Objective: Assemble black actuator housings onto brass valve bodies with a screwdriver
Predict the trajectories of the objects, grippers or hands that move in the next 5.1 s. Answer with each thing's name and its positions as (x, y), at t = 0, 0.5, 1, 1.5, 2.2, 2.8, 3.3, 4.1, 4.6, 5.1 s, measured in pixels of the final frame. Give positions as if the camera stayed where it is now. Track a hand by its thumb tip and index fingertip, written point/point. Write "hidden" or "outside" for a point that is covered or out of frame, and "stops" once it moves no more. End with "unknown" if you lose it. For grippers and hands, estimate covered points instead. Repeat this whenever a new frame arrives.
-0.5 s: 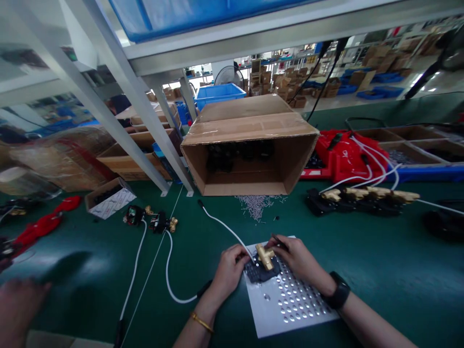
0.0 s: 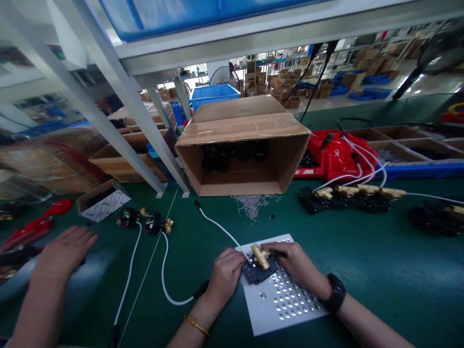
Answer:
black actuator with brass valve and white cable: (259, 265) (257, 266) (257, 266) (257, 266) (257, 266) (257, 266) (312, 257) hidden hidden hidden
black actuator with green circuit board, brass valve and white cable: (155, 224) (155, 224) (155, 224) (155, 224) (155, 224) (155, 224) (155, 224) (155, 224) (179, 233) (206, 243)
thin black screwdriver: (276, 252) (256, 217) (294, 261) (287, 270) (284, 295) (283, 279) hidden hidden hidden (336, 287)
left hand: (243, 262)/(251, 267) (238, 219)/(237, 215) (232, 231)/(231, 230) (250, 291)/(251, 292) (247, 282)/(250, 283) (225, 251)/(223, 249) (306, 203)/(300, 183) (197, 251)/(191, 242) unknown
right hand: (274, 254)/(260, 254) (261, 221)/(257, 220) (282, 268)/(280, 263) (279, 271)/(278, 272) (286, 290)/(270, 277) (278, 283)/(272, 250) (297, 267)/(300, 245) unknown

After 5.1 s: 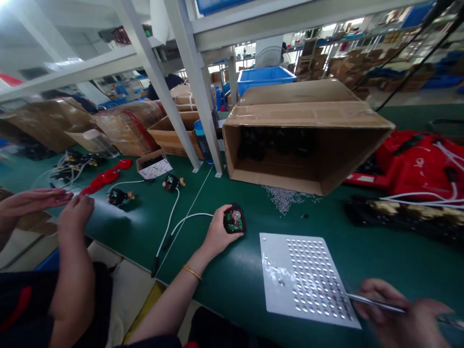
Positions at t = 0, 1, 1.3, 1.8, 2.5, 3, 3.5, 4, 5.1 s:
black actuator with green circuit board, brass valve and white cable: (233, 219) (266, 257) (269, 259) (270, 258) (272, 258) (272, 259) (271, 257) (272, 256) (264, 247)
thin black screwdriver: (377, 304) (299, 258) (300, 249) (287, 233) (288, 236) (273, 235) (278, 231) (294, 237) (365, 281)
left hand: (240, 233)/(231, 205) (271, 281)/(261, 252) (273, 283)/(264, 248) (273, 282)/(258, 241) (276, 279)/(267, 241) (275, 281)/(263, 239) (275, 278)/(267, 246) (273, 277)/(264, 246) (270, 266)/(260, 235)
right hand: (424, 291)/(363, 292) (280, 262)/(272, 240) (281, 254)/(275, 245) (276, 244)/(279, 247) (282, 245)/(279, 249) (269, 242)/(277, 248) (275, 242)/(275, 244) (285, 251)/(278, 243) (381, 265)/(340, 274)

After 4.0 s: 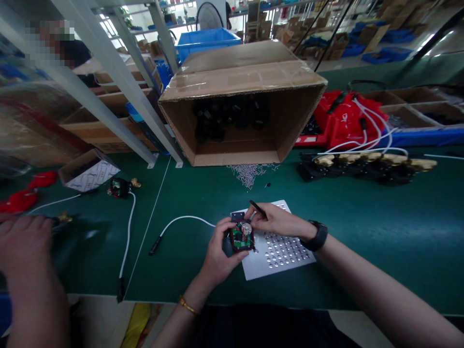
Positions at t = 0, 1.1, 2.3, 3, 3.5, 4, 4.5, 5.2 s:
black actuator with green circuit board, brass valve and white cable: (241, 235) (233, 228) (235, 240) (235, 240) (233, 226) stops
thin black screwdriver: (259, 210) (316, 229) (304, 254) (305, 255) (287, 225) (269, 218) stops
left hand: (245, 252)/(234, 226) (241, 245)/(229, 217) (242, 254)/(234, 226) (242, 256)/(234, 227) (245, 242)/(224, 214) (245, 240)/(227, 212) stops
right hand: (252, 226)/(246, 221) (326, 212)/(298, 229) (285, 251)/(282, 255) (284, 251)/(282, 253) (277, 225)/(277, 225) (253, 220)/(257, 218) stops

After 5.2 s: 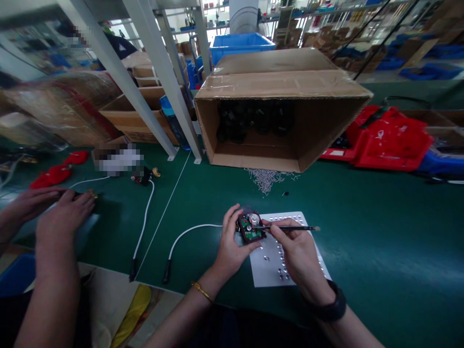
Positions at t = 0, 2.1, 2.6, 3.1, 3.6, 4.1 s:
black actuator with green circuit board, brass valve and white cable: (251, 227) hidden (252, 225) (266, 237) (272, 244) (260, 236)
black plastic housing cover: hidden (355, 219) (379, 248) (314, 241) (291, 241) (272, 235)
thin black screwdriver: (289, 228) (376, 199) (416, 236) (372, 236) (330, 237) (288, 237)
right hand: (271, 226)/(273, 225) (357, 197)/(359, 215) (391, 235)/(396, 226) (324, 228)/(302, 228) (291, 240)/(280, 226) (273, 245)/(269, 226)

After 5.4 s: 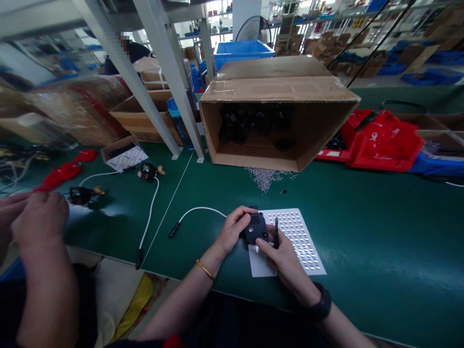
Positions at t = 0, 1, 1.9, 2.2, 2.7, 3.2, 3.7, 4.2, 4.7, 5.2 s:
black actuator with green circuit board, brass valve and white cable: (254, 229) (256, 226) (258, 227) (258, 227) (259, 227) (257, 226) (267, 231) stops
black plastic housing cover: (256, 228) (275, 227) (284, 232) (284, 232) (284, 232) (284, 232) (286, 228) (275, 226) (278, 226) (264, 225)
thin black screwdriver: (276, 233) (285, 219) (302, 219) (293, 217) (292, 214) (328, 210) hidden hidden hidden hidden
left hand: (249, 214)/(257, 213) (262, 243)/(257, 214) (266, 246)/(257, 214) (266, 246)/(256, 213) (267, 247)/(257, 214) (264, 245)/(254, 211) (275, 249)/(266, 216) (278, 252)/(267, 218) (280, 252)/(270, 218) (280, 251)/(269, 214)
right hand: (256, 238)/(259, 229) (267, 242)/(270, 210) (282, 222)/(282, 220) (275, 220)/(274, 220) (275, 218)/(276, 219) (310, 214)/(307, 212) (294, 225)/(286, 220) (278, 230)/(272, 213) (286, 225)/(277, 214) (272, 231)/(269, 213)

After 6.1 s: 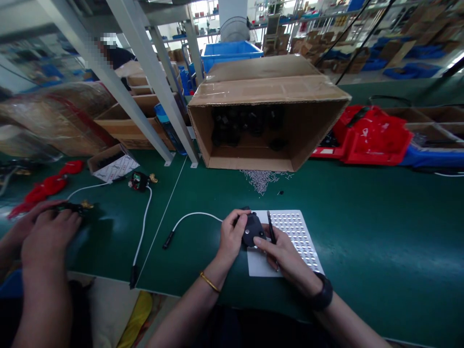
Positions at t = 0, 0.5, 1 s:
black actuator with green circuit board, brass valve and white cable: (252, 230) (248, 222) (253, 232)
black plastic housing cover: (252, 230) (251, 231) (255, 239)
thin black screwdriver: (271, 228) (264, 211) hidden
left hand: (245, 214)/(250, 215) (232, 243)/(231, 226) (237, 199)/(239, 194)
right hand: (254, 237)/(253, 230) (268, 229)/(255, 216) (283, 235)/(270, 229)

